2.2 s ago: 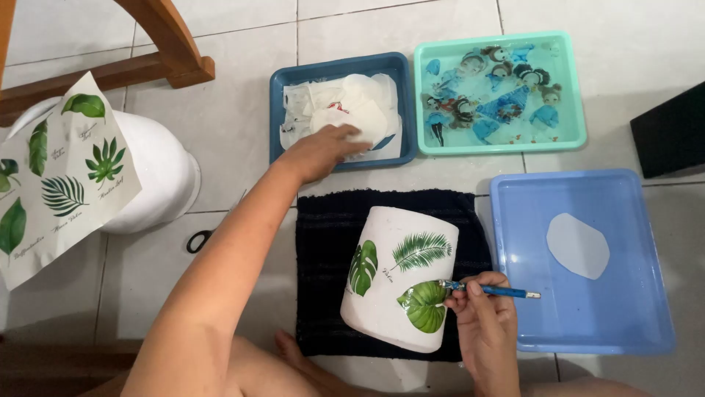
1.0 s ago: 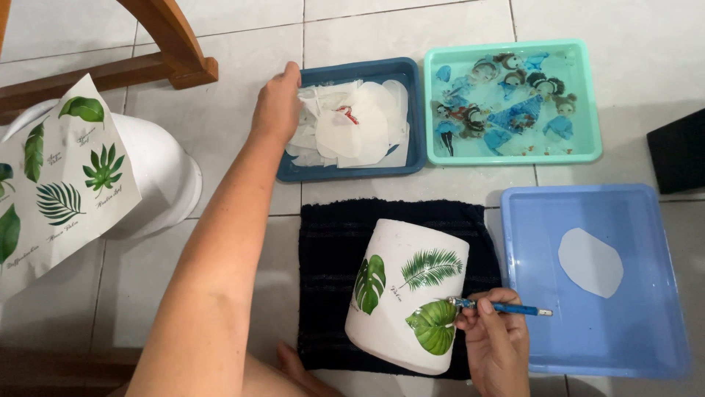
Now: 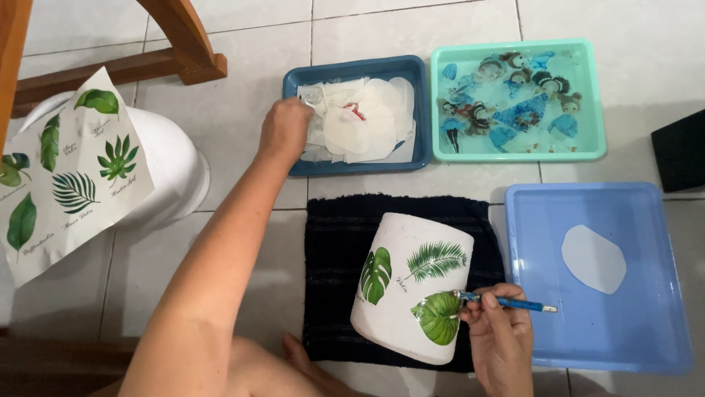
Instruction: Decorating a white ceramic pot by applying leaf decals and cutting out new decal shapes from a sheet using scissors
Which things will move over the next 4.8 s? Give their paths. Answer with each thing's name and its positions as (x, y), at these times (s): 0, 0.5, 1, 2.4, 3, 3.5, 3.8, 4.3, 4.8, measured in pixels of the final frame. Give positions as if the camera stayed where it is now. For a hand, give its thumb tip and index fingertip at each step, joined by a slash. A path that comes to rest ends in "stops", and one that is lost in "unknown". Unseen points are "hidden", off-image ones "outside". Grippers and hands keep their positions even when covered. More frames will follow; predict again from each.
left hand: (301, 122)/(303, 130) (319, 163)/(329, 162) (382, 123)/(387, 119) (307, 164)/(308, 161) (345, 155)/(335, 156) (401, 142)/(410, 141) (401, 158)/(405, 161) (339, 162)/(345, 164) (307, 124)/(315, 127)

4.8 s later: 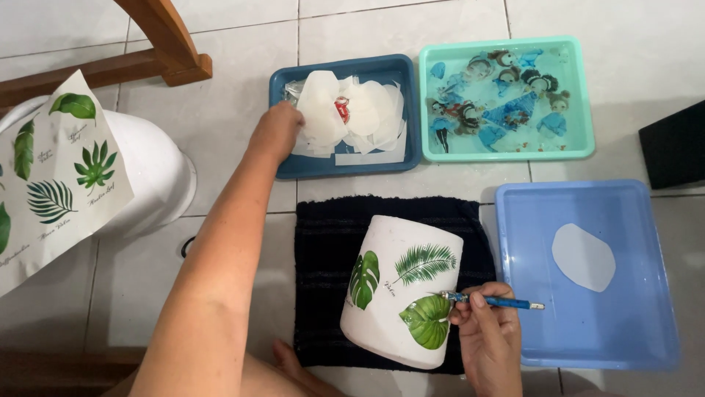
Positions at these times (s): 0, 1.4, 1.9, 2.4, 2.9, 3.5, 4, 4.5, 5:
left hand: (295, 124)/(303, 127) (328, 113)/(333, 120) (354, 137)/(346, 149) (375, 130)/(383, 133) (401, 154)/(393, 143) (379, 149)/(383, 143) (309, 117)/(303, 118) (297, 107)/(305, 109) (293, 139)/(299, 130)

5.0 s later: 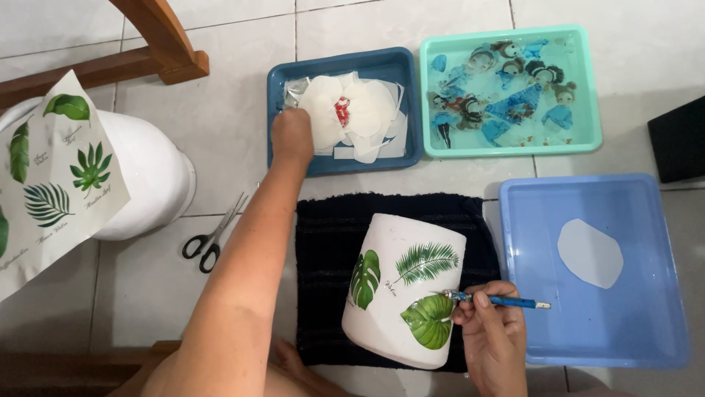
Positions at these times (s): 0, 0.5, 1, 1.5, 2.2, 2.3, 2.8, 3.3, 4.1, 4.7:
white ceramic pot with leaf decals: (404, 290) (404, 290) (404, 290) (404, 290) (404, 290) (404, 290) (404, 290) (410, 294) (373, 283) (385, 285)
blue craft knife: (500, 300) (502, 302) (504, 303) (503, 303) (502, 303) (503, 303) (501, 303) (538, 344) (459, 346) (516, 368)
left hand: (292, 136)/(298, 128) (296, 115)/(292, 116) (314, 152)/(314, 156) (286, 120)/(301, 123) (377, 123)/(375, 115) (342, 112)/(342, 116) (299, 146)/(302, 145) (413, 267)/(421, 229) (399, 274)/(378, 227) (362, 241)/(382, 220)
right hand: (480, 297)/(486, 295) (483, 301)/(491, 299) (485, 302)/(492, 301) (485, 300)/(492, 298) (483, 300)/(491, 299) (484, 301)/(491, 299) (484, 301)/(491, 299) (532, 321)/(541, 344) (416, 349)/(441, 327) (505, 357)/(493, 331)

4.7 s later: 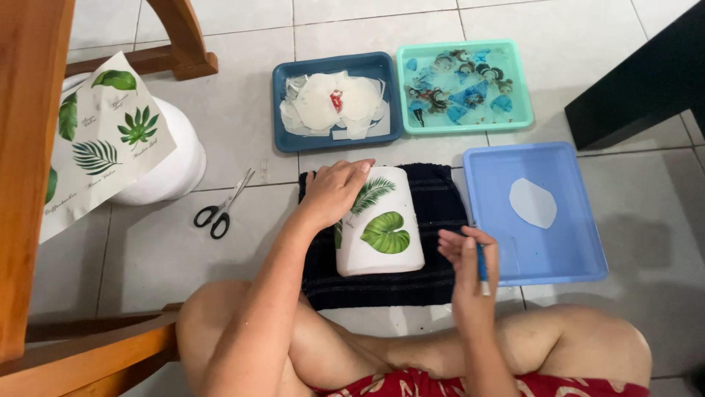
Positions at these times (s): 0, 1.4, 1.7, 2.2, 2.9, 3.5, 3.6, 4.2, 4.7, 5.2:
blue craft knife: (480, 261) (414, 284) stops
left hand: (365, 164)/(375, 162) (355, 189)/(358, 158) (348, 180)/(352, 161) (359, 187)/(363, 163) stops
right hand: (471, 241)/(462, 232) (608, 266)/(566, 218) (481, 235)/(499, 225) (369, 245)/(367, 214) (393, 235)/(392, 219) (393, 228)/(387, 209) (390, 231)/(382, 216) (381, 235)/(382, 210) (381, 233)/(377, 214) (387, 232)/(384, 214)

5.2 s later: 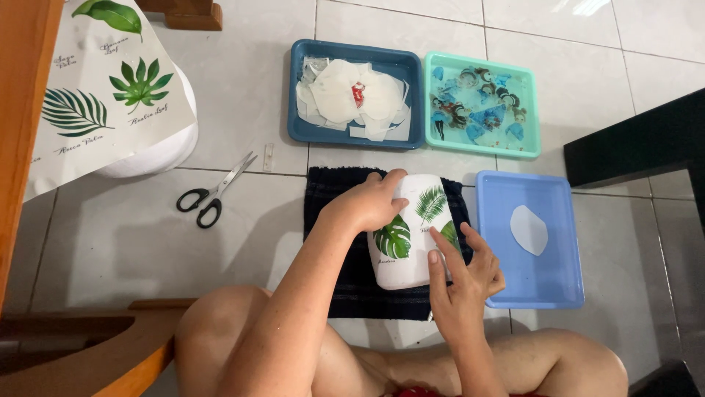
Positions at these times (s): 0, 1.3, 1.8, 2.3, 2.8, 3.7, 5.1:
white ceramic pot with leaf decals: (411, 232) (401, 242) (405, 247) (412, 231) stops
left hand: (405, 197)/(401, 175) (411, 172)/(401, 190) (421, 188)/(405, 203) (409, 171)/(389, 189) stops
right hand: (434, 255)/(429, 235) (420, 320)/(435, 289) (416, 307)/(443, 280) (459, 286)/(464, 253) (449, 284)/(461, 248) (441, 274)/(447, 235) (439, 288)/(446, 269)

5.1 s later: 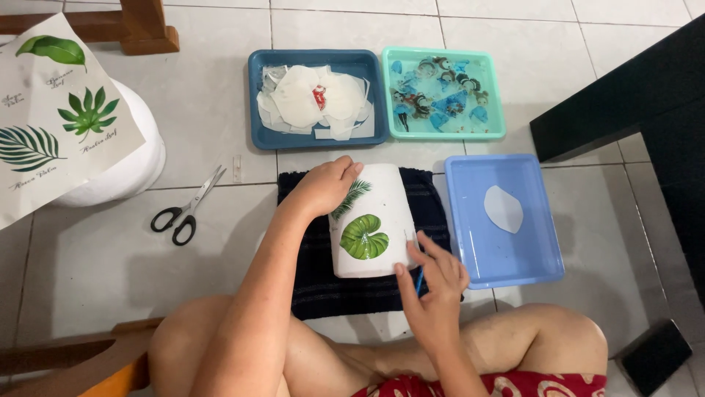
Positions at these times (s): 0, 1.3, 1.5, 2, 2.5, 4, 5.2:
blue craft knife: (420, 281) hidden hidden hidden hidden (458, 260) (445, 259)
left hand: (359, 164)/(346, 184) (405, 249)/(393, 165) (402, 250)/(393, 166) (384, 200)/(380, 160) (387, 209)/(378, 160) (409, 256)/(379, 159) (395, 296)/(401, 273)
right hand: (400, 268)/(405, 249) (415, 265)/(409, 237) (417, 269)/(416, 242) (412, 271)/(403, 245) (410, 274)/(407, 243) (422, 258)/(423, 268) (433, 255)/(417, 243)

